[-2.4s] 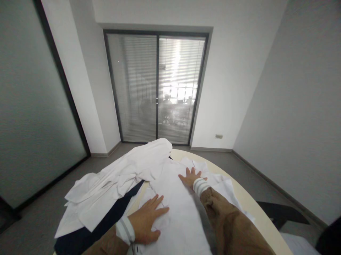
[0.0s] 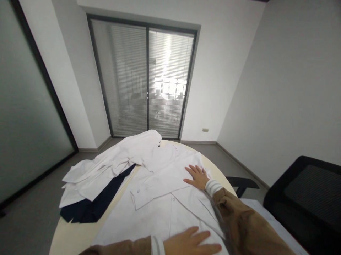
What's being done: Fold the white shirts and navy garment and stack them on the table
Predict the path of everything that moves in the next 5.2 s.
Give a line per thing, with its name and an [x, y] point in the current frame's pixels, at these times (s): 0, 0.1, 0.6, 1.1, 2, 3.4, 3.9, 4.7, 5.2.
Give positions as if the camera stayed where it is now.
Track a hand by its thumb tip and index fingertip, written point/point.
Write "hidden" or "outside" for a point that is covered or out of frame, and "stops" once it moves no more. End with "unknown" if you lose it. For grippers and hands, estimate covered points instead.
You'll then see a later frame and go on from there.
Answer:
white button-up shirt: [170, 195] [170, 195] [170, 195] [171, 192] [173, 187] [173, 187] [168, 194] [177, 193] [178, 193]
left hand: outside outside [161, 189]/[162, 176] [163, 197]/[164, 180] [162, 195]/[162, 178] [154, 184]/[152, 174] [142, 180]/[136, 172] [155, 194]/[160, 179] [160, 207]/[160, 194]
right hand: [184, 180]/[186, 168] [185, 180]/[186, 169] [205, 168]/[206, 165] unknown

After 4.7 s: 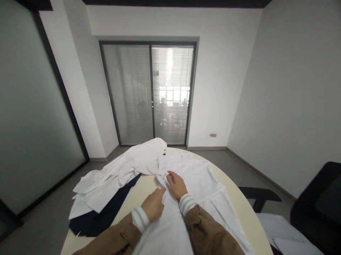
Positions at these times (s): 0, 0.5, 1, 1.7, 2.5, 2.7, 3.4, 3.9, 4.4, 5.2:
white button-up shirt: [184, 205] [184, 206] [188, 204] [185, 199] [178, 186] [178, 185] [178, 184] [177, 185] [181, 197] [181, 197]
left hand: [161, 206]/[166, 190] [165, 221]/[166, 207] [175, 213]/[173, 211] [183, 231]/[183, 214] [182, 216]/[184, 204] [183, 216]/[188, 202] [174, 212]/[180, 202] [179, 218]/[182, 201] [180, 228]/[183, 203] [168, 225]/[173, 200]
right hand: [169, 176]/[168, 172] [161, 188]/[166, 168] [174, 172]/[175, 168] [171, 171]/[173, 167] unknown

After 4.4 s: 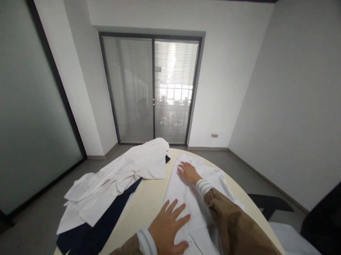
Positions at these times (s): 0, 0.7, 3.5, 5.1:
white button-up shirt: [193, 205] [193, 205] [182, 211] [177, 209]
left hand: [188, 249]/[191, 216] [174, 244]/[179, 212] unknown
right hand: [179, 169]/[178, 166] [186, 183]/[186, 174] [219, 175]/[215, 172] [197, 169]/[193, 163]

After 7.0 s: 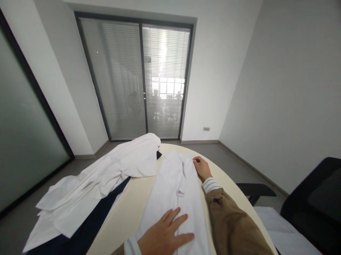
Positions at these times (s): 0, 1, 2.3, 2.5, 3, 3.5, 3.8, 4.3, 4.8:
white button-up shirt: [176, 198] [178, 212] [178, 212] [178, 212] [178, 212] [173, 199] [172, 198] [169, 201] [170, 228]
left hand: [178, 248]/[193, 237] outside/[186, 216] [177, 245]/[184, 222] [181, 248]/[187, 226] [166, 202]/[170, 194] [162, 193]/[165, 188] [163, 194]/[166, 188] [161, 192]/[165, 185] [147, 178]/[157, 182]
right hand: [195, 161]/[193, 160] [177, 176]/[177, 167] [181, 193]/[171, 187] [180, 196]/[171, 186] [183, 172]/[182, 166] [178, 160]/[181, 155] [168, 163]/[172, 160] [170, 156]/[170, 156] [175, 198]/[174, 196]

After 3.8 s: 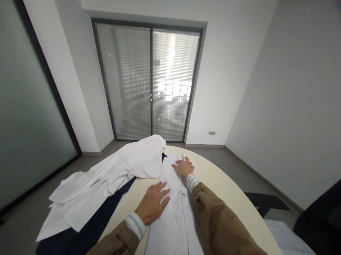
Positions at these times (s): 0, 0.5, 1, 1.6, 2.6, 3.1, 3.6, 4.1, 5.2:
white button-up shirt: [177, 202] [175, 205] [178, 233] [184, 250] [183, 236] [182, 235] [181, 236] [184, 248] [184, 245]
left hand: [168, 197]/[171, 191] [167, 195]/[170, 189] [154, 180]/[162, 184] [168, 207]/[171, 212] [164, 194]/[161, 185] [165, 191]/[166, 193] unknown
right hand: [173, 166]/[177, 163] [176, 159]/[176, 159] [182, 202]/[181, 200] [195, 203]/[194, 189] [195, 187]/[198, 177] [192, 197]/[196, 180] [195, 191]/[197, 173] [203, 207]/[191, 189] [196, 205]/[190, 196]

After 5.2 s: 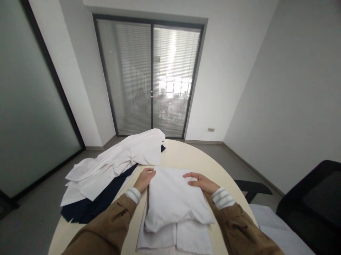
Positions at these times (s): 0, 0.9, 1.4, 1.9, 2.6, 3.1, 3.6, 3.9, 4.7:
white button-up shirt: [176, 204] [174, 197] [175, 197] [176, 200] [176, 184] stops
left hand: [157, 171]/[154, 170] [158, 173]/[155, 165] [153, 165]/[153, 161] [156, 164]/[158, 163] [160, 176]/[155, 172] [161, 180]/[158, 172] [160, 181]/[153, 169] [162, 192]/[152, 173] [165, 184]/[163, 173]
right hand: [188, 182]/[184, 177] [187, 175]/[187, 164] [190, 181]/[186, 166] [189, 178]/[187, 168] [191, 168]/[197, 160] [194, 181]/[194, 161] [192, 180]/[194, 172] [194, 195]/[193, 188] [199, 176]/[193, 170]

